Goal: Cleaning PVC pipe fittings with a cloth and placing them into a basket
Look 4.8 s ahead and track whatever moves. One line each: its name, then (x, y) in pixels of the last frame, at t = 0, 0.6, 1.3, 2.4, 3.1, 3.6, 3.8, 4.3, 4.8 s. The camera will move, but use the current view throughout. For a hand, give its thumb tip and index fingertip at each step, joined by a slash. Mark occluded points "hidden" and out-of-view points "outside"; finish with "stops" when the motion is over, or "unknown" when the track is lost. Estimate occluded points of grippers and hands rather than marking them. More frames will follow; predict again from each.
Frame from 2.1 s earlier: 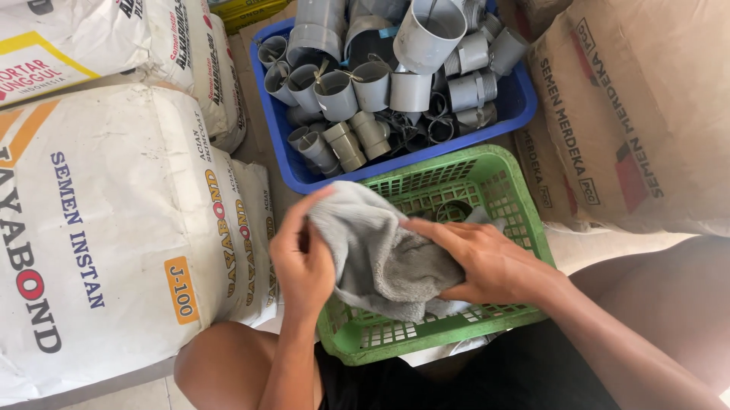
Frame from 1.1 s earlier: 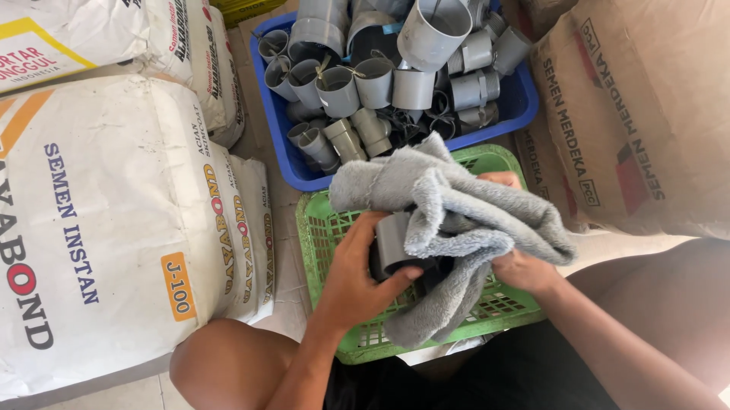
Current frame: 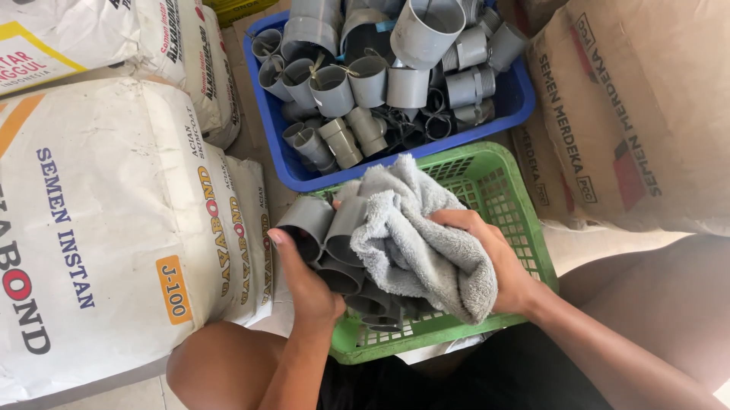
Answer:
grey cloth: (424, 239) (454, 262) (406, 240) (470, 238) (488, 187) (439, 226) (453, 253) (405, 207) (426, 218)
tied bundle of grey PVC fittings: (336, 251) (346, 248) (343, 246) (355, 230) (408, 255) (355, 244) (346, 245) (402, 260) (440, 270)
left hand: (279, 228)/(318, 197) (261, 225)/(301, 192) (282, 217)/(324, 198) (263, 217)/(306, 191) (402, 283)/(382, 240) (307, 244)/(332, 214) (266, 239)/(308, 207) (373, 269)/(388, 222) (404, 246)/(423, 212)
right hand: (442, 290)/(437, 222) (484, 291)/(456, 264) (458, 291)/(415, 247) (480, 226)/(449, 203) (537, 236)/(525, 193) (473, 292)/(440, 224) (478, 264)/(441, 225) (421, 305)/(417, 232) (469, 297)/(445, 234)

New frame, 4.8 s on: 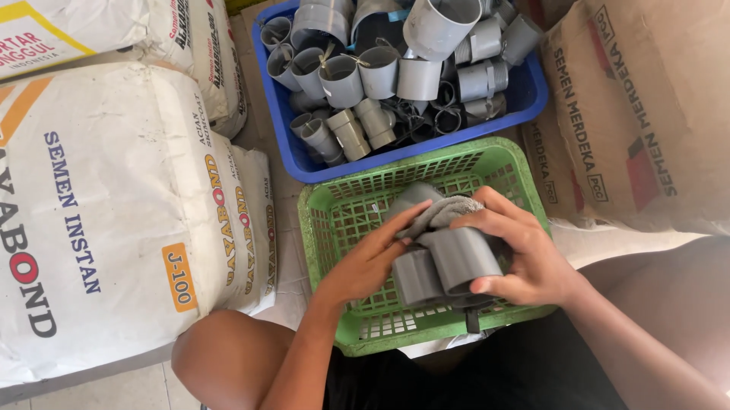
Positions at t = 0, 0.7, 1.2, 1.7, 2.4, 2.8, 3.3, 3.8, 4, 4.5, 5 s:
grey cloth: (433, 212) (417, 218) (399, 208) (372, 206) (306, 189) (410, 211) (406, 219) (432, 226) (342, 208) (414, 224) (405, 229)
tied bundle of grey PVC fittings: (447, 264) (491, 223) (460, 239) (440, 233) (464, 218) (484, 201) (467, 214) (482, 189) (481, 225) (480, 261) (491, 246)
left hand: (411, 239)/(430, 205) (420, 284)/(420, 226) (406, 246)/(390, 226) (384, 223)/(363, 194) (357, 250)/(352, 258) (464, 282)/(460, 248) (414, 246)/(425, 247) (432, 282)/(438, 288) (315, 233)/(327, 222) (399, 236)/(409, 243) (410, 249)/(402, 277)
right hand: (477, 291)/(453, 228) (503, 230)/(494, 182) (462, 255)/(467, 195) (445, 245)/(436, 182) (507, 217)/(484, 154) (488, 207)/(494, 162) (473, 204)/(485, 160) (493, 201)/(491, 158) (532, 243)/(482, 186) (539, 236)/(463, 212) (551, 235)/(480, 195)

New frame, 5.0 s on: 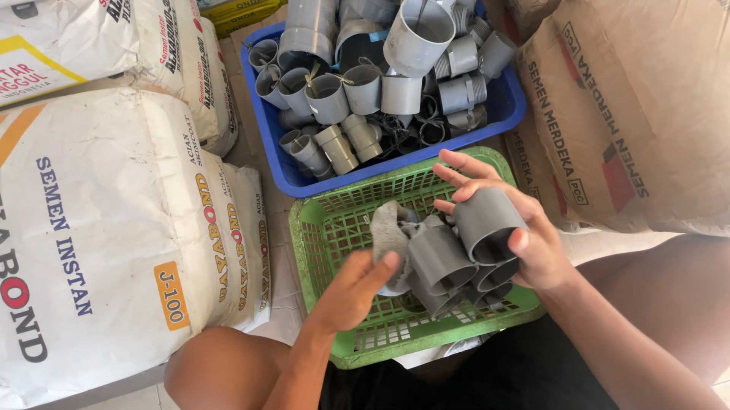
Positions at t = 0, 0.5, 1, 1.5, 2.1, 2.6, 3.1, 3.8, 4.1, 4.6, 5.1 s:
grey cloth: (390, 237) (379, 237) (385, 237) (387, 233) (401, 235) (389, 241) (415, 246) (411, 254) (416, 248) (420, 255) (407, 250)
tied bundle of grey PVC fittings: (465, 251) (461, 246) (466, 214) (458, 219) (461, 213) (449, 218) (459, 203) (458, 209) (463, 200) (465, 198) (454, 207)
left hand: (395, 257)/(388, 285) (356, 232)/(398, 217) (441, 291)/(443, 261) (428, 274)/(427, 255) (440, 285)/(439, 247) (430, 279)/(429, 251) (463, 315)/(459, 267) (456, 289)/(457, 256) (452, 281)/(450, 258) (462, 304)/(468, 279) (454, 301)/(452, 265)
right hand: (517, 238)/(455, 202) (525, 223)/(463, 189) (484, 203)/(472, 170) (463, 208)/(460, 174) (461, 218)/(462, 173) (440, 233)/(444, 183) (449, 213)/(460, 173) (458, 230)/(471, 177) (467, 200)/(474, 162) (462, 201)/(476, 166) (449, 223)/(457, 178)

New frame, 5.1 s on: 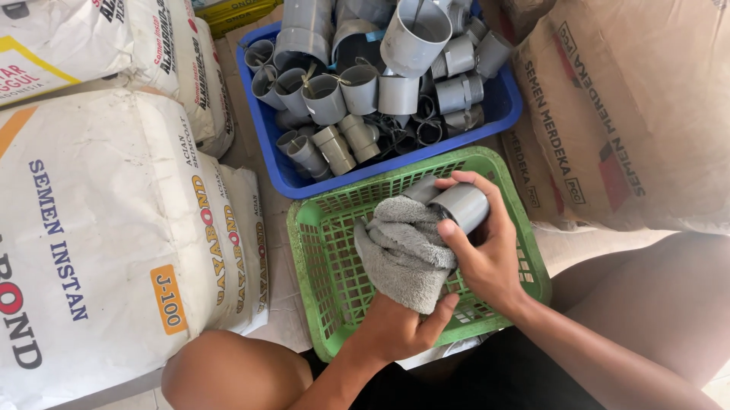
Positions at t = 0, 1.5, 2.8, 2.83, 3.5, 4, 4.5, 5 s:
grey cloth: (405, 251) (391, 204) (394, 221) (392, 219) (408, 194) (415, 199) (423, 202) (431, 209)
tied bundle of grey PVC fittings: (451, 207) (419, 246) (382, 264) (380, 263) (389, 239) (390, 239) (380, 233) (385, 238)
left hand: (452, 301)/(450, 265) (404, 258)/(351, 221) (379, 259)/(372, 241) (374, 257)/(369, 242) (373, 226)/(381, 231) (374, 230)/(385, 235) (351, 226)/(365, 231) (361, 231)/(375, 235)
right hand: (446, 224)/(454, 178) (426, 243)/(423, 213) (431, 287)/(405, 224) (427, 287)/(401, 224) (421, 245)/(413, 192) (419, 243)/(412, 191) (439, 238)/(429, 225) (443, 240)/(433, 232)

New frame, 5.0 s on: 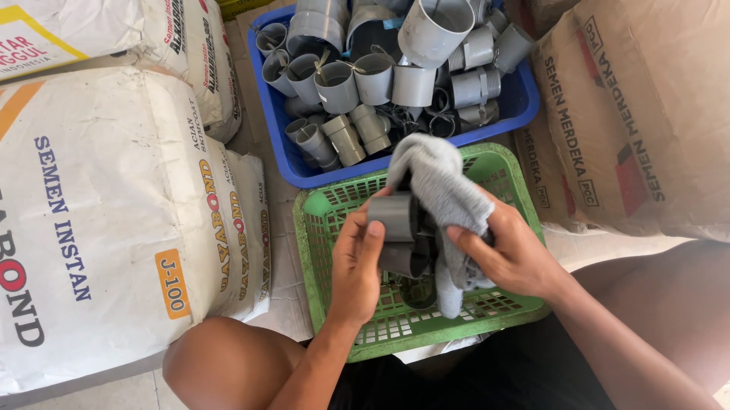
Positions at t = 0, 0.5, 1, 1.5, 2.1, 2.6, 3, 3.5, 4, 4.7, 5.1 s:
grey cloth: (447, 205) (428, 217) (426, 207) (423, 200) (422, 201) (480, 191) (435, 193) (433, 190) (441, 201) (438, 201) (447, 200)
tied bundle of grey PVC fittings: (399, 232) (388, 228) (394, 237) (393, 235) (391, 235) (408, 203) (395, 207) (394, 223) (406, 231) (399, 219) (401, 220)
left hand: (375, 224)/(389, 229) (359, 218)/(378, 220) (371, 226)/(389, 227) (371, 224)/(389, 225) (368, 225)/(386, 225) (381, 183)/(395, 190) (375, 190)/(390, 196) (372, 207)/(388, 211) (393, 212)/(407, 218) (373, 207)/(388, 213) (377, 206)/(390, 217)
right hand: (458, 237)/(448, 229) (459, 263)/(442, 250) (439, 253)/(422, 229) (441, 255)/(417, 213) (441, 252)/(420, 211) (493, 213)/(479, 202) (446, 252)/(436, 225) (433, 260)/(420, 217) (436, 236)/(426, 212) (442, 253)/(433, 230) (442, 245)/(432, 227)

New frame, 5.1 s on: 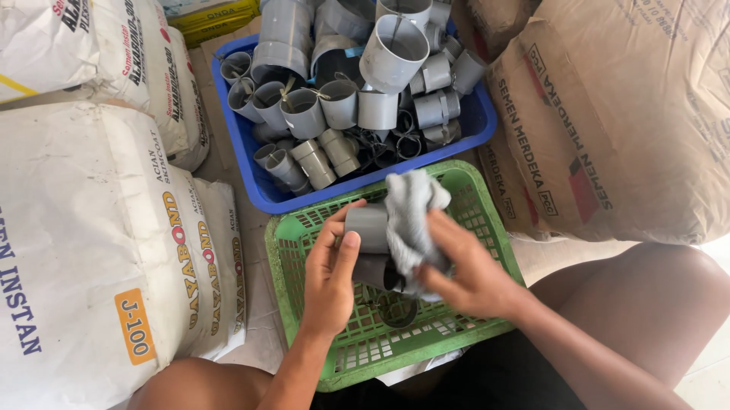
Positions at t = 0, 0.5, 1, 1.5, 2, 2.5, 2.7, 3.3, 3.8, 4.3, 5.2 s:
grey cloth: (413, 222) (424, 223) (404, 245) (425, 214) (407, 231) (432, 225) (428, 218) (378, 213) (374, 210) (379, 219) (361, 211)
tied bundle of grey PVC fittings: (371, 244) (378, 245) (371, 256) (353, 248) (391, 269) (405, 273) (398, 274) (406, 264) (411, 235) (413, 241) (421, 240)
left hand: (346, 232)/(360, 241) (362, 238)/(375, 243) (346, 244)/(364, 252) (327, 246)/(348, 241) (386, 250)/(394, 264) (395, 259)/(399, 217) (387, 245)/(402, 226) (390, 232)/(401, 236) (389, 243)/(394, 228) (395, 255)/(407, 241) (362, 231)/(374, 253)
right hand: (412, 267)/(400, 249) (440, 264)/(421, 234) (406, 258)/(388, 218) (456, 215)/(438, 190) (399, 293)/(403, 233) (422, 273)/(417, 223) (415, 245)/(418, 207) (419, 227)/(436, 217) (423, 232)/(415, 232) (416, 240)/(418, 240) (434, 225)/(420, 227)

